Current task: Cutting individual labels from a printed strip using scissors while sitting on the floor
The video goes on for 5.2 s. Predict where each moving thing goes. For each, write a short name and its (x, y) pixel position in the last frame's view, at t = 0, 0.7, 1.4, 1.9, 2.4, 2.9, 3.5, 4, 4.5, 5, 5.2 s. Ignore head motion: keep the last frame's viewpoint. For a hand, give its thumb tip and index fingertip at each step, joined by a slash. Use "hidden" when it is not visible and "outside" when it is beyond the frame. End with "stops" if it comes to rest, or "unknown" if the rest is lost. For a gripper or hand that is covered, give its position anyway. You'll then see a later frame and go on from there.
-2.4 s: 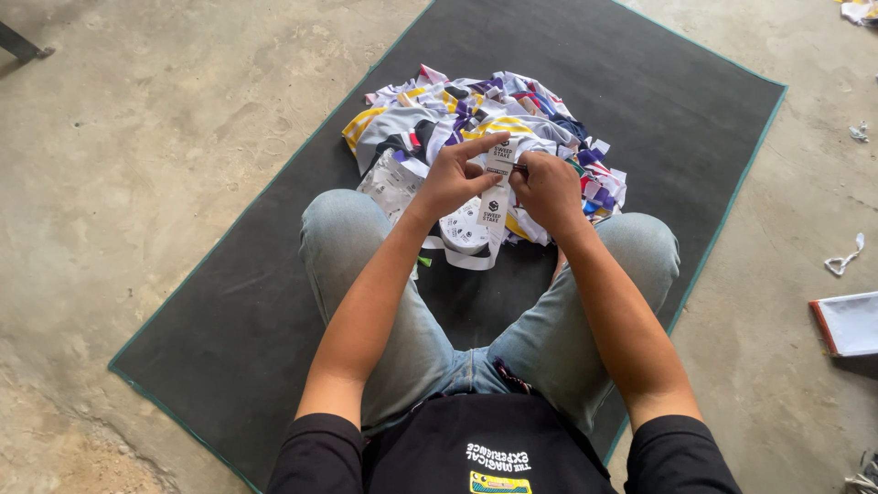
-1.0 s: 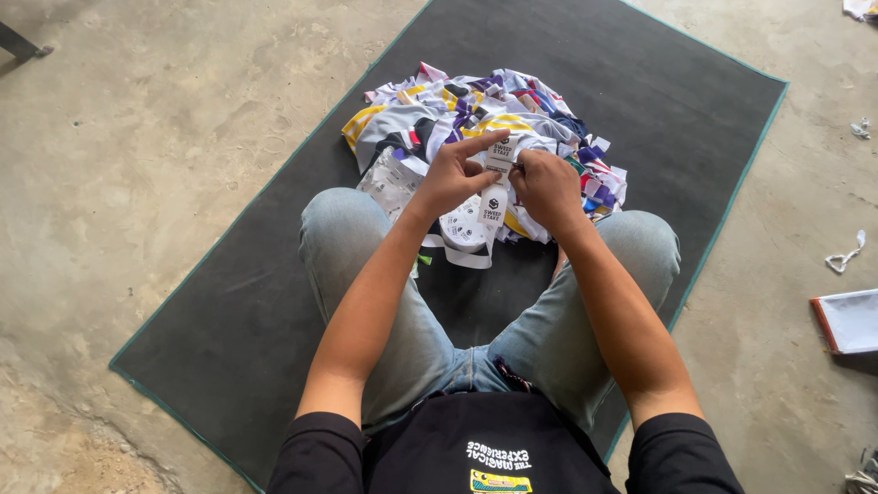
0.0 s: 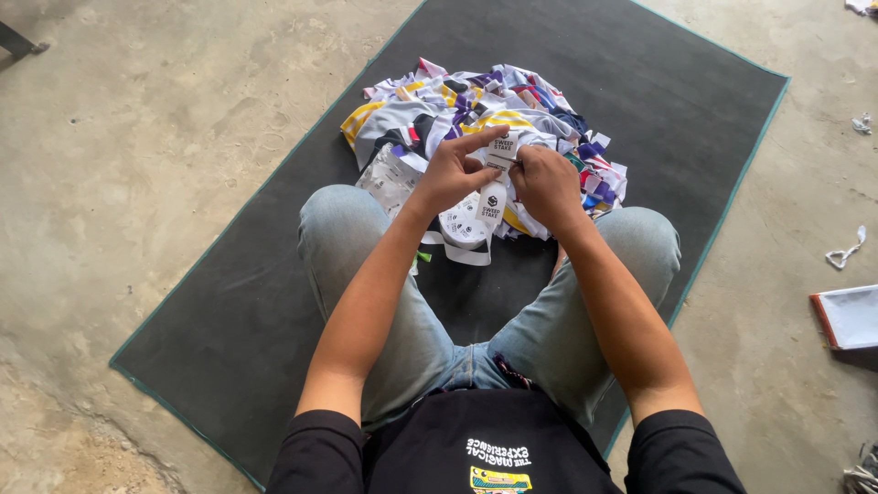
black thread snips: (516, 162) (514, 163) (512, 164) (511, 165) (520, 162) (536, 139) (556, 128) (572, 121) (559, 146) (528, 176) (520, 181)
white printed label strip: (495, 182) (495, 183) (499, 184) (499, 185) (497, 184) (494, 168) (485, 165) (468, 179) (453, 195) (428, 198) (425, 201)
cut white label piece: hidden hidden hidden hidden hidden hidden (511, 159) (540, 156) (536, 179) (514, 207) (503, 210)
left hand: (499, 173)/(505, 123) (502, 176)/(504, 121) (506, 185)/(505, 123) (507, 188)/(506, 125) (502, 184)/(497, 114) (503, 177)/(496, 116) (494, 162)/(488, 113) (458, 183)/(455, 133) (439, 196)/(434, 147) (428, 188)/(418, 145) (427, 189)/(418, 147)
right hand: (516, 162)/(519, 168) (517, 167)/(518, 170) (519, 168)/(515, 171) (519, 168)/(516, 173) (518, 167)/(519, 165) (510, 145)/(512, 153) (526, 138)/(528, 135) (554, 133)/(554, 129) (546, 158)/(548, 155) (519, 186)/(519, 185) (505, 191)/(507, 191)

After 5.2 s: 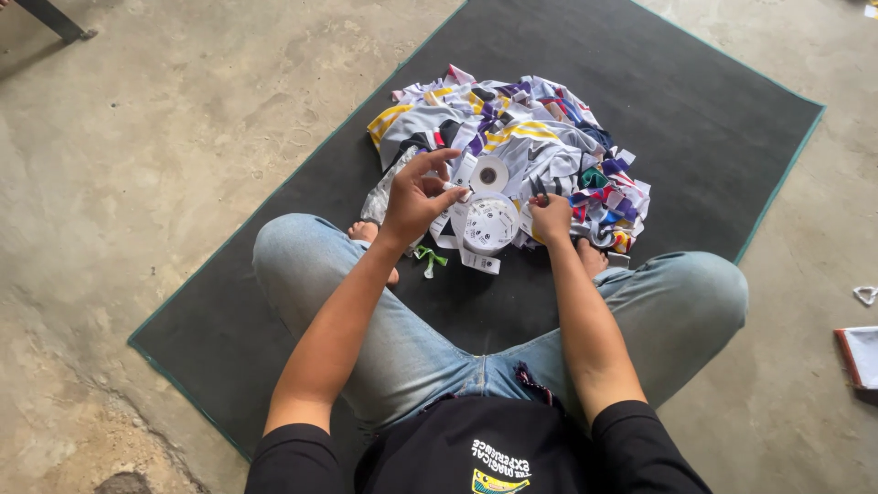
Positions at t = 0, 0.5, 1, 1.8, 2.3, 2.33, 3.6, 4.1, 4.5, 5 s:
black thread snips: (546, 193) (487, 197) (518, 196) (560, 158) (586, 154) (586, 154) (601, 147) (598, 149) (595, 164) (597, 166)
white printed label strip: (458, 206) (439, 203) (445, 206) (515, 166) (529, 204) (528, 204) (532, 198) (534, 197) (535, 184) (532, 196)
left hand: (461, 194)/(456, 152) (439, 177)/(428, 142) (451, 186)/(443, 152) (523, 169)/(522, 132) (547, 179)/(552, 140) (545, 179)/(549, 142) (512, 161)/(511, 148) (534, 187)/(535, 140) (536, 194)/(542, 150) (534, 188)/(540, 152)
right hand: (530, 202)/(532, 202) (481, 216)/(481, 205) (497, 210)/(504, 202) (534, 158)/(524, 164) (548, 164)/(547, 169) (548, 164)/(547, 169) (562, 160)/(562, 160) (562, 161)/(556, 162) (553, 177)/(551, 181) (555, 177)/(551, 180)

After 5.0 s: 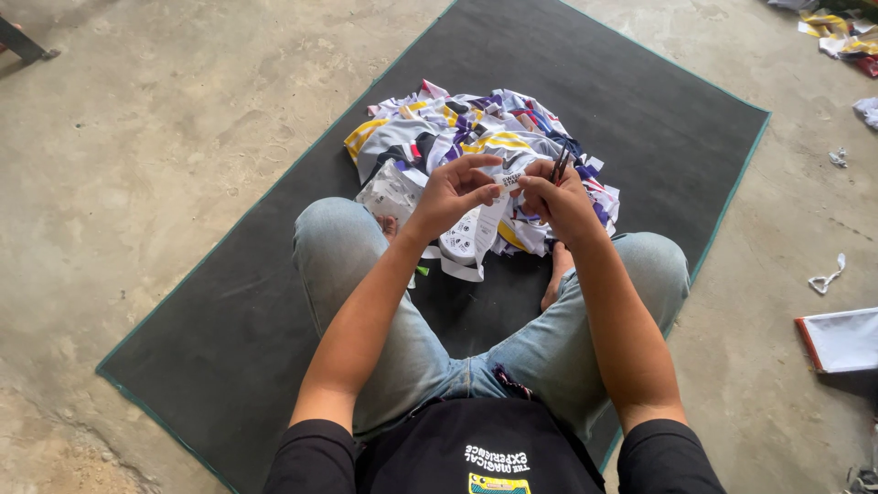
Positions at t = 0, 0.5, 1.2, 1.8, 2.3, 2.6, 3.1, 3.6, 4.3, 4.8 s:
black thread snips: (558, 167) (558, 166) (560, 167) (584, 156) (612, 161) (613, 157) (579, 168) (564, 174) (555, 180) (547, 228)
white printed label strip: (498, 198) (498, 198) (498, 200) (511, 196) (522, 174) (533, 191) (523, 192) (505, 191) (499, 185) (454, 184)
left hand: (499, 190)/(503, 155) (496, 186)/(498, 150) (497, 186)/(500, 148) (488, 178)/(491, 144) (473, 165)/(470, 131) (457, 159)/(459, 132) (510, 219)/(529, 207) (506, 219)/(511, 177) (492, 184)/(495, 164) (405, 130)/(416, 113)
right hand: (519, 179)/(516, 182) (520, 179)/(518, 181) (524, 178)/(521, 182) (544, 165)/(537, 169) (581, 149)/(580, 153) (578, 147)/(581, 156) (544, 190)/(541, 191) (527, 196)/(528, 202) (524, 205)/(524, 210) (551, 238)/(557, 234)

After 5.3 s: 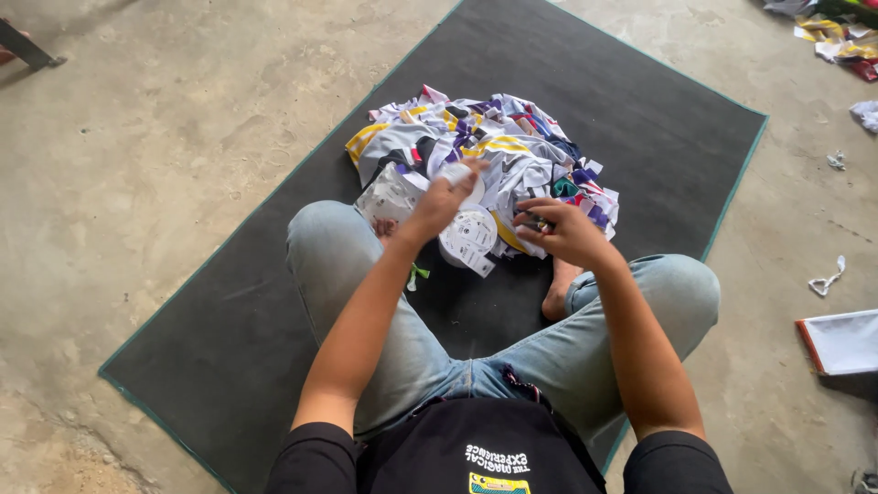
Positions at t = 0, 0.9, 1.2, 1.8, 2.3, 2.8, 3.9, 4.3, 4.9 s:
black thread snips: (539, 222) (523, 257) (530, 265) (534, 185) (525, 131) (550, 158) (591, 135) (567, 131) (529, 124)
white printed label strip: (460, 178) (474, 216) (451, 181) (374, 203) (478, 174) (492, 145) (531, 145) (536, 130) (497, 151)
left hand: (477, 176)/(490, 167) (447, 134)/(468, 130) (388, 64)/(414, 68) (384, 68)/(393, 81) (529, 115)/(522, 145) (462, 71)/(471, 77) (505, 173)/(500, 177) (484, 157)/(477, 158) (501, 118)/(508, 124)
right hand: (518, 237)/(516, 220) (497, 281)/(490, 283) (509, 287)/(503, 292) (505, 202)/(495, 200) (499, 157)/(495, 155) (533, 194)/(526, 199) (593, 107)/(584, 99) (593, 110)/(618, 106) (501, 134)/(500, 133)

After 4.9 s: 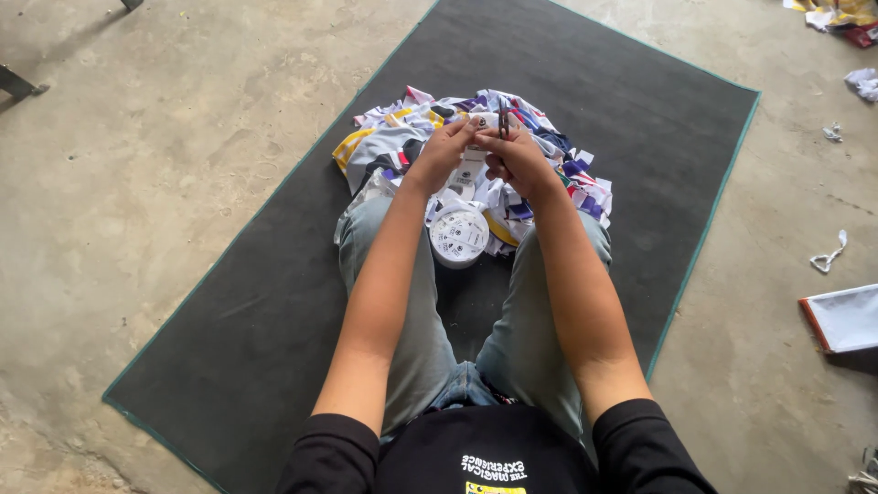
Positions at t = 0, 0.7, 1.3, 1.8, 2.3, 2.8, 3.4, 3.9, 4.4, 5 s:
black thread snips: (503, 125) (509, 127) (633, 113) (531, 126) (514, 128) (507, 134) (500, 142) (478, 139) (609, 111) (521, 134)
white printed label strip: (475, 154) (474, 148) (456, 102) (480, 164) (481, 170) (437, 146) (430, 152) (456, 195) (485, 96) (476, 177)
left hand: (476, 120)/(484, 125) (471, 105)/(490, 119) (306, 81)/(285, 82) (437, 130)/(436, 131) (483, 139)/(493, 127) (369, 78)/(389, 70) (405, 97)/(425, 82) (434, 97)/(453, 80) (373, 80)/(370, 72) (469, 169)/(459, 144)
right hand: (476, 137)/(475, 136) (480, 139)/(480, 163) (615, 91)/(594, 114) (495, 136)/(494, 137) (483, 146)/(480, 145) (496, 196)/(515, 212) (470, 157)/(494, 100) (452, 147)/(461, 99) (622, 79)/(583, 75) (489, 149)/(478, 130)

